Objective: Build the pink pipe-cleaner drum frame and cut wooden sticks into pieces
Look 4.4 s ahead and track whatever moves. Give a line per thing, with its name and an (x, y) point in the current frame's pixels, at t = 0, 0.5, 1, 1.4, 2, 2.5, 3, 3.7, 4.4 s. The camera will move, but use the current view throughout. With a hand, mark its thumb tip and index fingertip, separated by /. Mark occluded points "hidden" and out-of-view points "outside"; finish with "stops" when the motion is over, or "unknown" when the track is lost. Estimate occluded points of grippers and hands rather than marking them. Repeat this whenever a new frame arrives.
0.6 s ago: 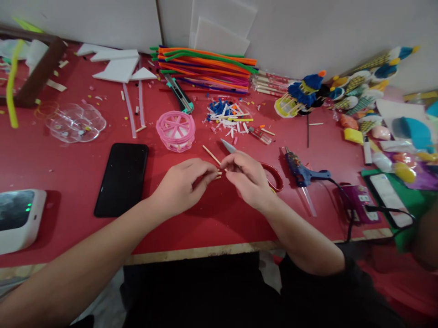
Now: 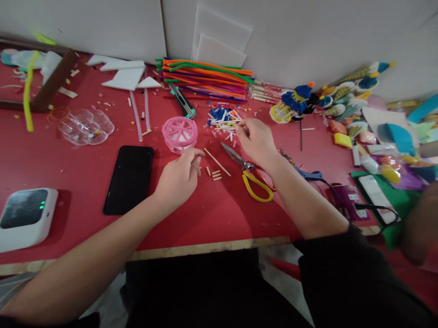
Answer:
long wooden stick: (218, 161) (215, 156) (217, 181) (215, 196) (216, 205) (213, 191) (215, 194) (214, 195) (203, 221)
short wooden stick piece: (240, 126) (237, 144) (233, 169) (238, 162) (225, 164) (214, 165) (217, 171) (212, 173) (220, 202)
left hand: (196, 162)/(202, 159) (204, 161)/(203, 160) (213, 160)/(210, 163) (218, 174)/(216, 167) (225, 182)/(212, 177) (218, 171)/(202, 168) (223, 178)/(207, 174) (223, 177)/(205, 173) (230, 202)/(213, 188)
right hand: (237, 129)/(237, 133) (218, 157)/(218, 161) (231, 171)/(233, 162) (232, 162)/(233, 155) (222, 179)/(213, 148) (218, 176)/(214, 161) (218, 181)/(215, 167) (215, 183)/(210, 172) (225, 201)/(222, 197)

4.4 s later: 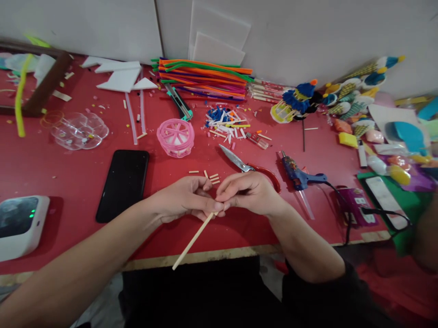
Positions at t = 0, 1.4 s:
long wooden stick: (194, 240) (204, 155)
short wooden stick piece: (217, 210) (212, 176)
left hand: (227, 211)/(210, 195) (220, 181)/(212, 178)
right hand: (221, 210)/(219, 206) (216, 191)/(209, 176)

